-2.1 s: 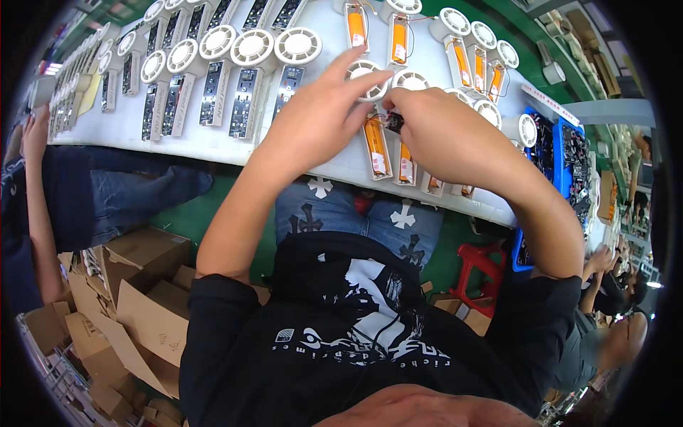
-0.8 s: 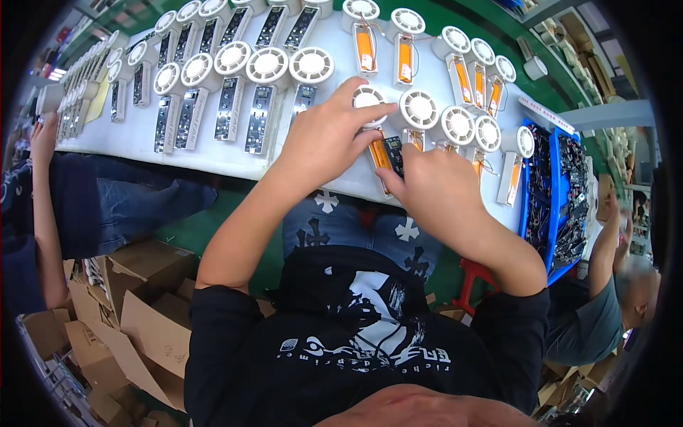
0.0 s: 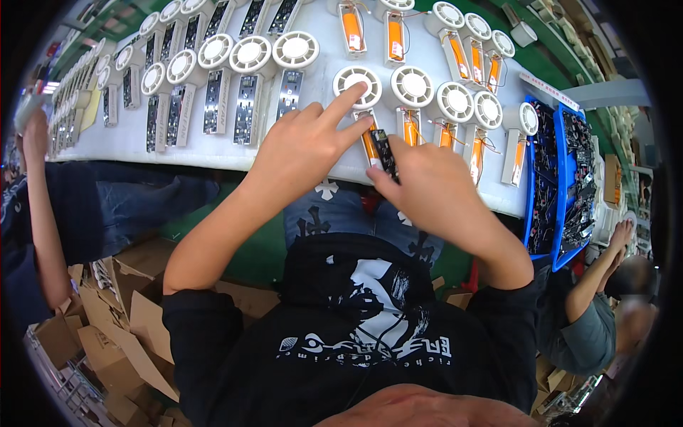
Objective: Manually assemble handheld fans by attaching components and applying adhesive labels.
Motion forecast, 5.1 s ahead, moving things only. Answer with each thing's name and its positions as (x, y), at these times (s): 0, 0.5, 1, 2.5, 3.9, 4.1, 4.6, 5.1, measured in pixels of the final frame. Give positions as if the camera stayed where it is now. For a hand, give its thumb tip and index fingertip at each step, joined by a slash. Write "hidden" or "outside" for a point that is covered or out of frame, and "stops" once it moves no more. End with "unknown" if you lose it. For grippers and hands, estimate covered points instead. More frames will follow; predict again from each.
white handheld fan body with orange battery: (364, 120) (367, 120) (361, 119) (384, 95) (143, 108) (134, 108) (133, 117) (133, 117)
black circuit board: (385, 155) (387, 143) (370, 145) hidden hidden hidden (135, 139) (135, 139)
white handheld fan body with orange battery: (520, 31) (520, 31) (520, 31) (520, 31) (520, 31) (520, 31) outside outside
left hand: (329, 133)/(361, 119) (347, 123)/(359, 93) (364, 130)/(333, 71) (336, 125)/(337, 101) (366, 195)/(371, 173) (354, 178)/(361, 164) (365, 155)/(376, 149) (362, 152)/(373, 147)
right hand: (377, 169)/(401, 157) (378, 155)/(392, 134) (375, 184)/(383, 141) (399, 110)/(383, 108) (142, 160)/(142, 155) (141, 149)/(139, 145) outside outside/(462, 9)

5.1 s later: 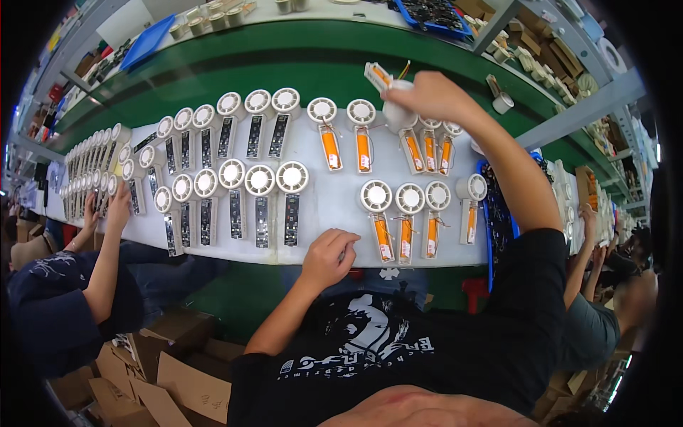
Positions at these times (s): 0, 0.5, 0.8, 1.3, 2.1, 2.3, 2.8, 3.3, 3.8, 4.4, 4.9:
white handheld fan body with orange battery: (392, 96) (390, 137) (390, 146) stops
left hand: (347, 242)/(355, 238) (348, 241)/(355, 238) (340, 280)/(346, 277) (326, 312)/(327, 305) (373, 280)/(366, 276) (381, 276)/(372, 270) (370, 263)/(369, 259) (370, 275)/(368, 271) (294, 343)/(294, 337) (290, 355)/(289, 353) (280, 349)/(277, 348)
right hand: (381, 98)/(414, 106) (379, 165)/(412, 163) (473, 249)/(476, 252) (385, 324)/(389, 317) (424, 272)/(423, 271) (423, 271)/(423, 272) (512, 257)/(510, 253) (521, 246)/(523, 242) (421, 338)/(419, 333) (413, 354)/(410, 351) (417, 337)/(418, 336)

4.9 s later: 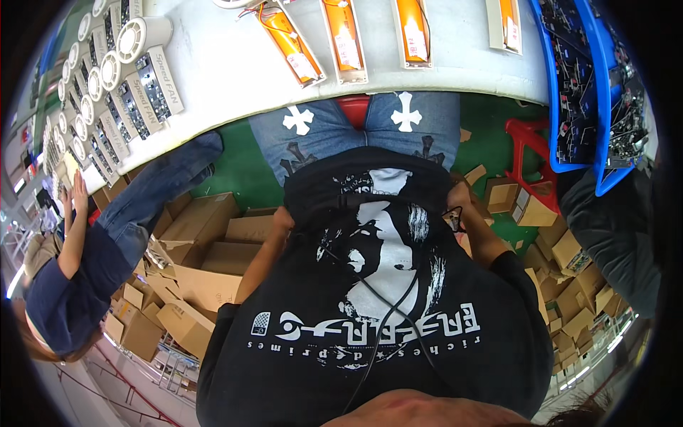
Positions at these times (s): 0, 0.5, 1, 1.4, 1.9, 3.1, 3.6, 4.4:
black circuit board: hidden hidden hidden hidden hidden hidden (247, 119) (228, 50)
left hand: (290, 212)/(287, 212) (295, 174)/(293, 162) (313, 129)/(306, 119) (376, 134)/(369, 128) (356, 109)/(355, 105) (235, 189)/(249, 178) (273, 126)/(262, 87) (206, 37)/(239, 8)
right hand: (445, 185)/(446, 184) (419, 159)/(422, 152) (407, 108)/(416, 106) (405, 139)/(411, 127) (444, 165)/(447, 154) (596, 291)/(618, 266) (324, 162)/(316, 123) (290, 18)/(266, 4)

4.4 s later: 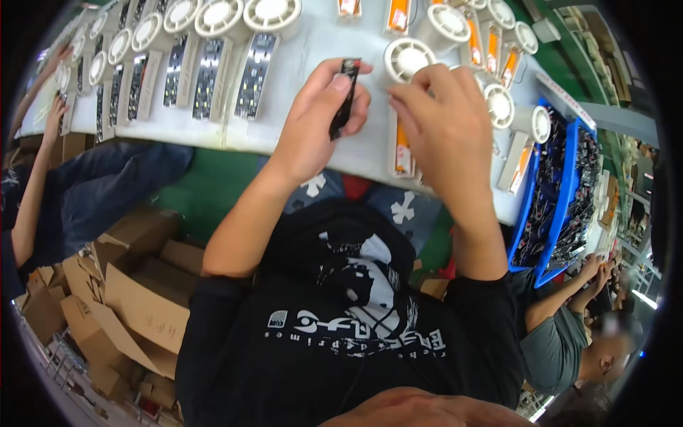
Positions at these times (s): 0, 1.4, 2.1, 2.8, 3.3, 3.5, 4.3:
black circuit board: (344, 98) (360, 137) (355, 129) (359, 134) (358, 135) (360, 136) (355, 138)
left hand: (341, 75)/(372, 71) (373, 125)/(387, 107) (360, 107)/(378, 103) (365, 116)/(379, 103) (374, 120)/(380, 103) (376, 123)/(381, 103) (364, 131)/(379, 109)
right hand: (403, 109)/(404, 90) (402, 112)/(400, 98) (429, 139)/(421, 122) (403, 105)/(398, 91) (399, 108)/(401, 102) (399, 109)/(399, 98) (417, 117)/(420, 88)

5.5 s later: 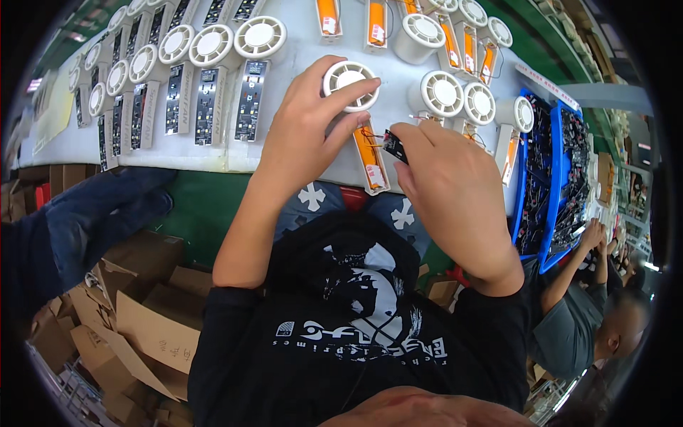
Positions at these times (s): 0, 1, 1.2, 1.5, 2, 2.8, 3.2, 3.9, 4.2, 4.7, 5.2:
white handheld fan body with orange battery: (360, 123) (358, 128) (362, 130) (364, 131) (358, 126) (349, 99) (347, 101) (303, 86) (298, 84) stops
black circuit board: (398, 147) (384, 156) (382, 165) (386, 154) (360, 159) (343, 124) (342, 122) (298, 102) (289, 98) (285, 110) (285, 110)
left hand: (358, 117)/(373, 86) (354, 124)/(368, 86) (354, 120)/(366, 80) (352, 122)/(365, 71) (356, 139)/(343, 65) (342, 136)/(332, 99) (346, 152)/(335, 135) (313, 133)/(307, 118) (296, 128)/(289, 110) outside outside
right hand: (409, 167)/(405, 140) (371, 166)/(390, 144) (372, 180)/(394, 159) (373, 172)/(392, 146) (349, 181)/(368, 141) (331, 170)/(352, 122) (376, 244)/(368, 217) (367, 196)/(376, 208) (367, 195)/(374, 207) (365, 196)/(366, 208) (362, 196)/(363, 207)

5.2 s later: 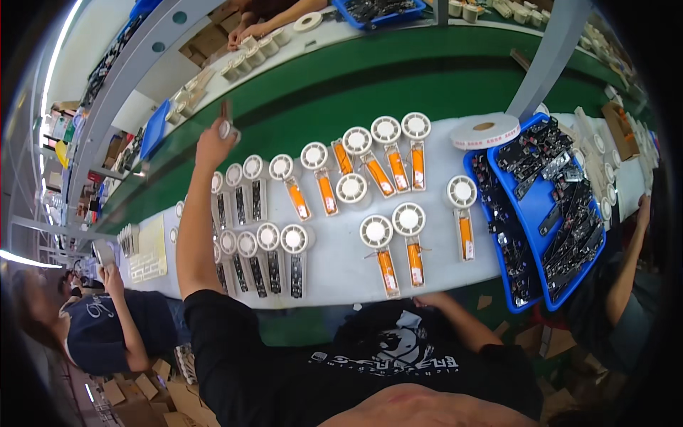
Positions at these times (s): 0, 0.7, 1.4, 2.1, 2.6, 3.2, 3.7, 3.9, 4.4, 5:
white handheld fan body with orange battery: (226, 126) (417, 127) (451, 158) (428, 164) stops
black circuit board: hidden hidden hidden hidden (374, 284) (350, 275) (351, 278) stops
white handheld fan body with orange battery: (381, 252) (381, 252) (381, 252) (381, 252) (381, 252) (366, 256) stops
left hand: (235, 136)/(225, 120) (426, 163)/(413, 127) (453, 193)/(445, 165) (423, 274)/(427, 260) (366, 268)/(385, 263) (346, 266)/(360, 257) (337, 269)/(362, 270) (338, 267)/(361, 268) (350, 270)/(366, 263) (353, 273)/(364, 274)
right hand: (407, 292)/(411, 300) (396, 298)/(396, 290) (553, 225)/(545, 208) (560, 258)/(564, 257) (407, 300)/(410, 284) (373, 272)/(370, 248) (361, 267)/(358, 261) (364, 264)/(358, 259) stops

